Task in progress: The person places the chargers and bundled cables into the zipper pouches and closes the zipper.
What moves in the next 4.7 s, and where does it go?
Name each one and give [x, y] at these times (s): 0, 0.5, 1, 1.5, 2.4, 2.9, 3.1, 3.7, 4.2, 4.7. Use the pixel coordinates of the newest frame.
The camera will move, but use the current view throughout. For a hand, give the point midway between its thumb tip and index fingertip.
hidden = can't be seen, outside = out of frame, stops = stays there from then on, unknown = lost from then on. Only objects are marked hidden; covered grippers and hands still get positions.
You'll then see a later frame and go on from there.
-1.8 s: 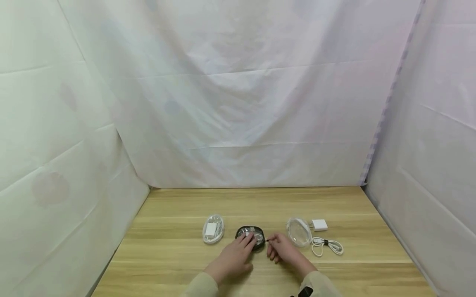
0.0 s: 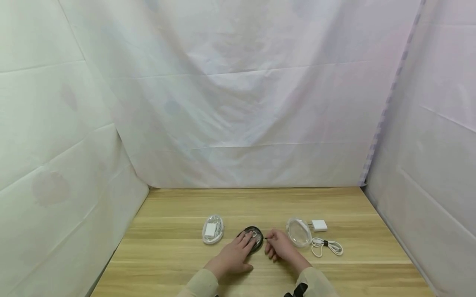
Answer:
right hand: [268, 242] [267, 247] [267, 240] [267, 232] [267, 234] [267, 237] [267, 238] [267, 242] [266, 246] [267, 240]

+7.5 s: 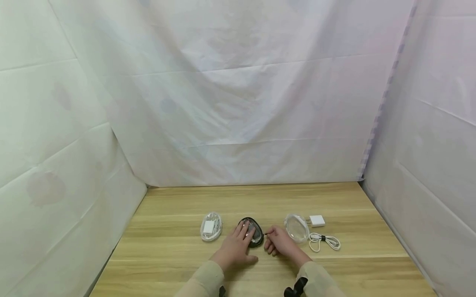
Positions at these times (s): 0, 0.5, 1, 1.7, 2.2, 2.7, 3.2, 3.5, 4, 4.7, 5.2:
right hand: [268, 238] [267, 229] [266, 231] [268, 235] [269, 239] [268, 241] [265, 229] [264, 226] [264, 227] [266, 230] [264, 235]

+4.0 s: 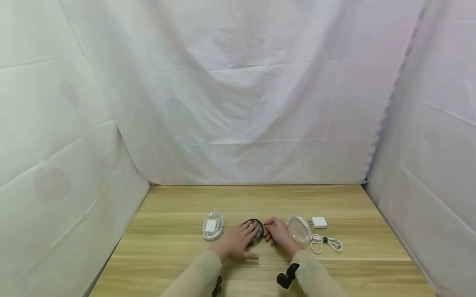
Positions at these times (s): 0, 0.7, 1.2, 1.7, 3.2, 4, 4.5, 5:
left hand: [259, 245] [260, 246] [260, 245] [260, 245] [261, 240] [261, 239] [257, 235] [247, 236]

